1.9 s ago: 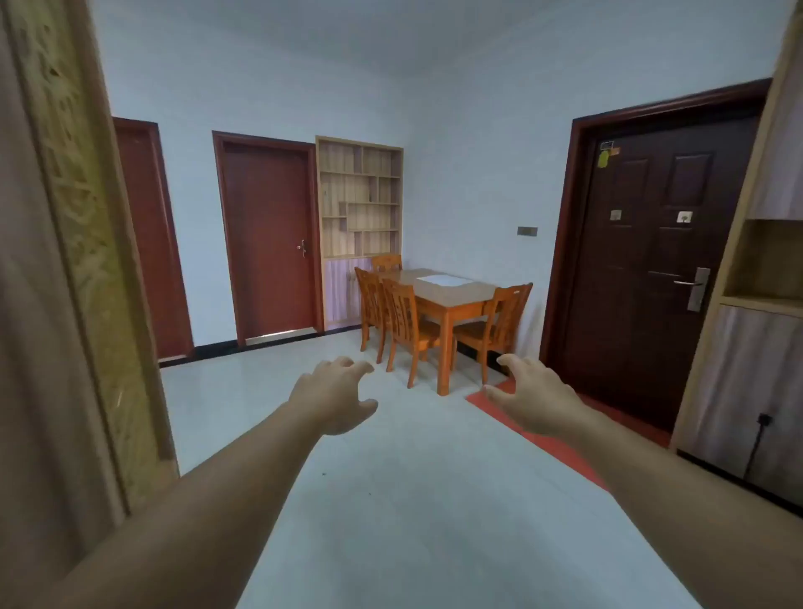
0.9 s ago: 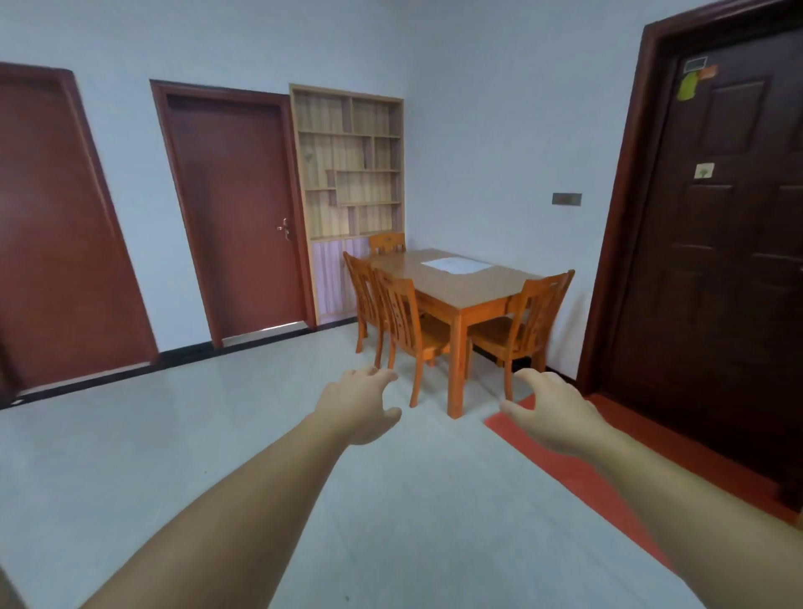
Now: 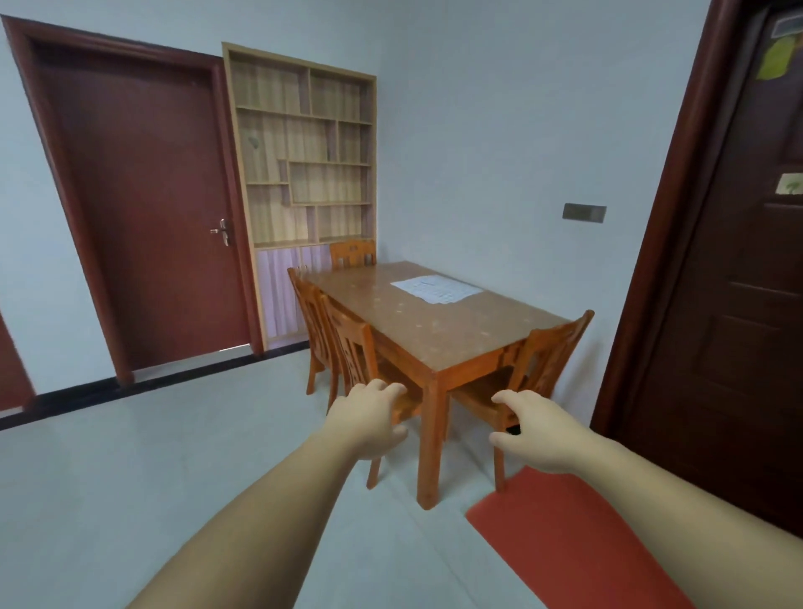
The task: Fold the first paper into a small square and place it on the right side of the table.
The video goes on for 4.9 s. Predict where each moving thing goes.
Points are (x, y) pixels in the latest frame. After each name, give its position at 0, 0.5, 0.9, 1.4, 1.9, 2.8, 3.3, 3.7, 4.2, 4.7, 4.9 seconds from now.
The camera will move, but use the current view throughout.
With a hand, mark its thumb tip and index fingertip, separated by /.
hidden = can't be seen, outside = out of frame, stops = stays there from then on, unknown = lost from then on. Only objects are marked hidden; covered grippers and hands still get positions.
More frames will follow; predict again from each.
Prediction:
white grid-patterned paper: (437, 289) (437, 289) (437, 289) (437, 289) (437, 289) (437, 289) (448, 304) (444, 315) (438, 327) (439, 338) (440, 345)
left hand: (411, 423)/(407, 384) (446, 328)/(441, 310) (456, 292)/(452, 279) (445, 288)/(442, 280) (445, 295)/(441, 291) (446, 302)/(442, 301) (450, 310)/(448, 305) (439, 312)/(441, 316) (427, 332)/(423, 336) (435, 334)/(434, 333) (440, 334)/(434, 329)
right hand: (488, 431)/(491, 392) (485, 318)/(487, 306) (489, 288)/(490, 281) (470, 290)/(472, 288) (456, 295)/(460, 298) (448, 302)/(452, 304) (454, 308)/(456, 307) (457, 319)/(454, 309) (453, 333)/(453, 340) (453, 331)/(451, 338) (452, 332)/(452, 331)

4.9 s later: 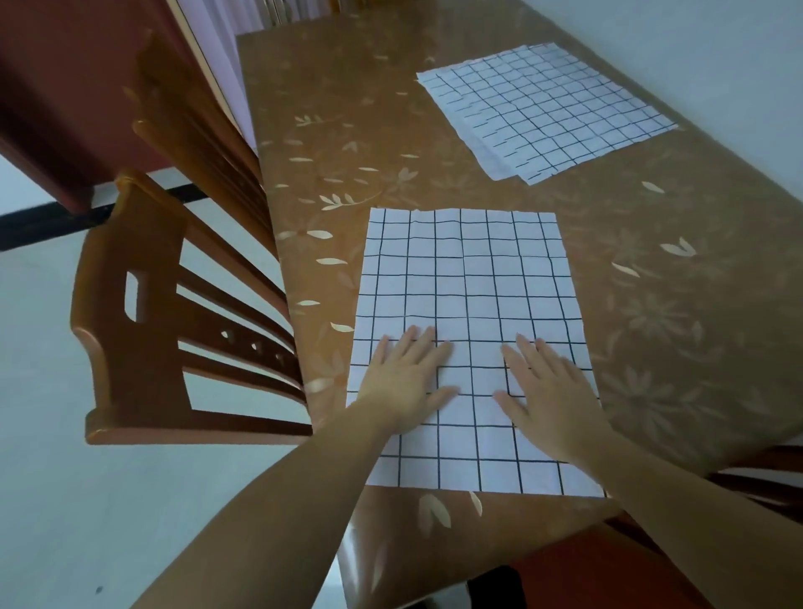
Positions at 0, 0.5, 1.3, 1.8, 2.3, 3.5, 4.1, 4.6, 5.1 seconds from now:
white grid-patterned paper: (469, 337) (469, 337) (469, 337) (470, 367) (478, 368) (468, 315) (462, 305) stops
left hand: (455, 381)/(450, 338) (436, 346)/(425, 305) (459, 420)/(464, 378) (493, 570)/(467, 459) (407, 451)/(391, 470) (454, 328)/(442, 287) (451, 317)/(432, 279) (440, 316)/(417, 277) (448, 318)/(431, 283)
right hand: (499, 389)/(507, 350) (489, 360)/(498, 320) (489, 551)/(493, 473) (554, 550)/(550, 562) (623, 465)/(618, 472) (551, 265)/(552, 270) (480, 309)/(480, 278) (477, 328)/(482, 294) (478, 328)/(481, 293)

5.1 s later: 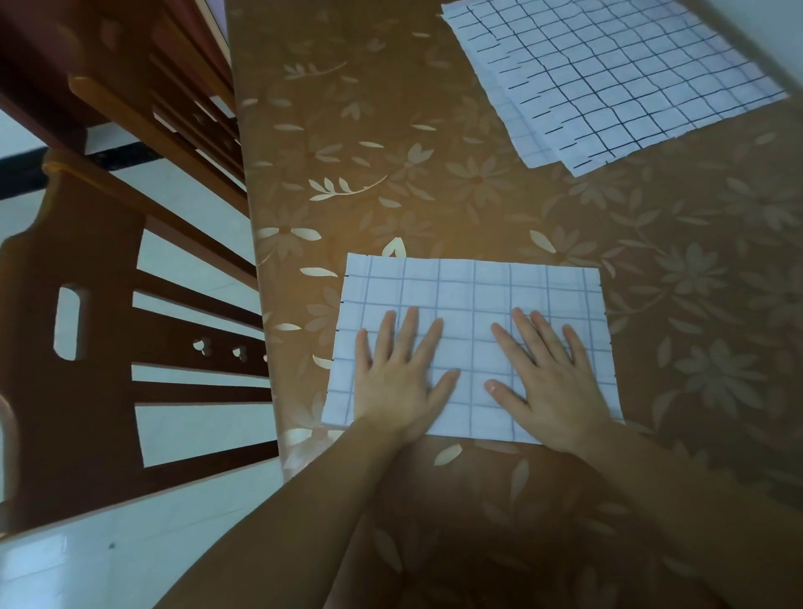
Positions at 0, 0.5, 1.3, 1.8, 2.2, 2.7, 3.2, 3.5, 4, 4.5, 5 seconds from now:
white grid-patterned paper: (473, 344) (473, 344) (473, 344) (472, 344) (471, 340) (470, 313) (426, 352) (461, 407) (446, 452) (451, 474) (482, 517)
left hand: (455, 365)/(436, 313) (418, 372)/(399, 320) (476, 430)/(472, 389) (478, 433)/(466, 407) (461, 401)/(463, 399) (402, 351)/(400, 374) (324, 324)/(355, 322) (365, 387)/(351, 350) (365, 458)/(366, 406) (353, 605)/(388, 518) (348, 586)/(385, 542)
right hand: (491, 377)/(499, 326) (539, 387)/(559, 335) (495, 441)/(506, 438) (515, 425)/(516, 426) (501, 440)/(504, 415) (530, 330)/(528, 302) (540, 309)/(452, 330) (521, 389)/(524, 376) (526, 533)/(536, 461) (557, 553)/(541, 525) outside/(576, 595)

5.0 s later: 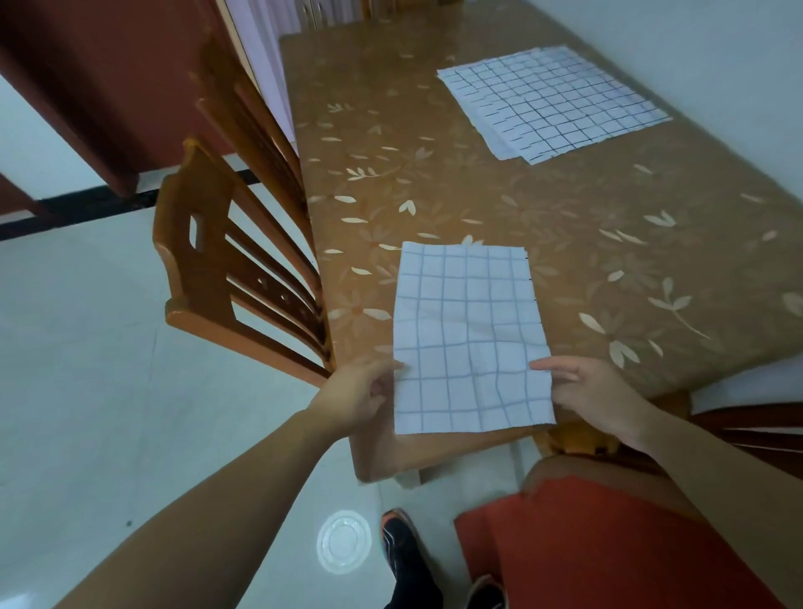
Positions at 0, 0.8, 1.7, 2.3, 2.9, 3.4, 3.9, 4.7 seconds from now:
white grid-patterned paper: (469, 337) (490, 315) (474, 323) (478, 300) (484, 342) stops
left hand: (379, 388)/(404, 362) (429, 353)/(428, 354) (418, 326)/(413, 336) (411, 289)/(409, 302) (411, 353)/(401, 340) (419, 355)/(419, 333) (482, 365)/(481, 325) (498, 405)/(485, 379)
right hand: (546, 394)/(530, 370) (567, 337)/(553, 334) (529, 347)/(520, 340) (537, 309)/(538, 296) (540, 392)/(553, 351) (538, 395)/(562, 358) (487, 388)/(506, 351) (560, 431)/(551, 424)

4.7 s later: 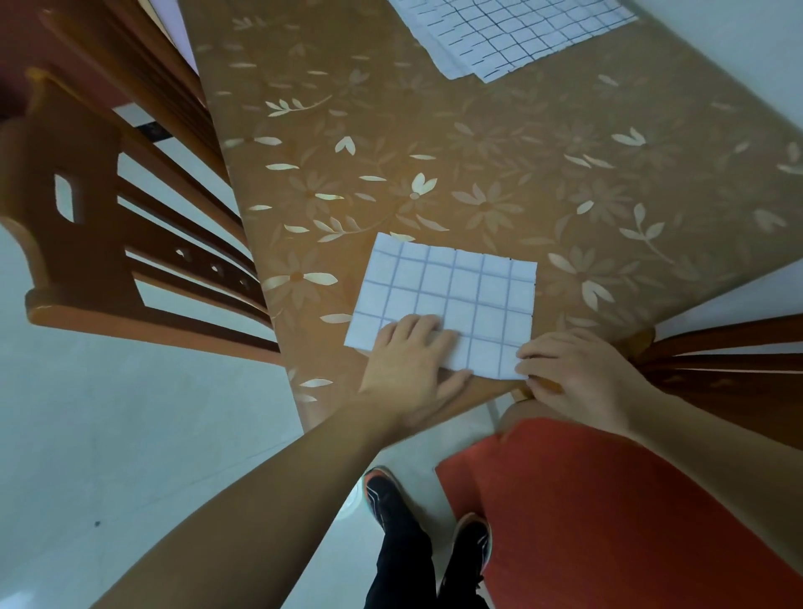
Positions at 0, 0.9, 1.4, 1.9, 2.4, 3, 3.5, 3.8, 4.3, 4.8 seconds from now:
white grid-patterned paper: (445, 306) (416, 314) (397, 351) (428, 273) (436, 352) (441, 341) (447, 358) (451, 369) (452, 371) (462, 349)
left hand: (467, 369)/(451, 340) (390, 356)/(391, 347) (341, 380)/(332, 371) (351, 327)/(359, 348) (375, 385)/(375, 406) (384, 371)/(382, 385) (382, 394)/(374, 404) (381, 397)/(370, 420) (477, 415)/(451, 345) (449, 388)/(445, 393)
right hand: (535, 387)/(526, 381) (477, 361)/(463, 343) (447, 360)/(444, 359) (485, 311)/(491, 326) (494, 363)/(499, 375) (493, 376)/(496, 378) (502, 389)/(501, 394) (508, 405)/(508, 411) (508, 400)/(515, 399) (509, 352)/(506, 360)

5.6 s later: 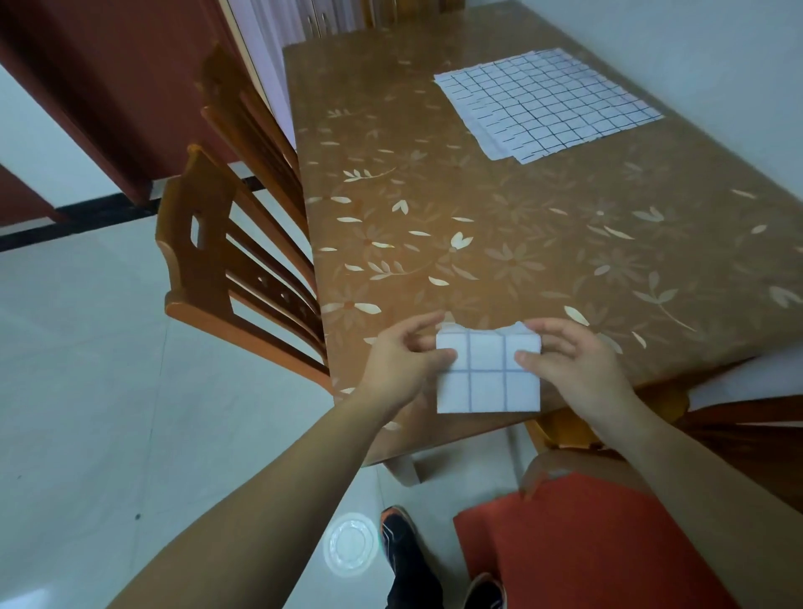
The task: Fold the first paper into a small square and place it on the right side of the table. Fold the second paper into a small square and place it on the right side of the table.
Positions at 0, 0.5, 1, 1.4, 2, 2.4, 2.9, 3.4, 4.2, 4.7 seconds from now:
white grid-patterned paper: (488, 369) (492, 356) (506, 320) (584, 354) (665, 312) (671, 318) (683, 299) (676, 304) stops
left hand: (453, 352)/(445, 317) (469, 306)/(475, 311) (467, 293)/(472, 306) (542, 328)/(541, 327) (632, 279)/(642, 278) (641, 280)/(646, 282) (607, 241)/(609, 246) (437, 198)/(455, 183) (183, 223)/(224, 189) (162, 121)/(199, 100)
right hand: (516, 354)/(522, 327) (517, 345)/(512, 341) (527, 340)/(523, 357) (604, 377)/(607, 391) (693, 335)/(686, 337) (707, 338)/(698, 343) (719, 268)/(726, 297) (517, 205)/(529, 216) (218, 237)/(296, 235) (189, 151)/(245, 149)

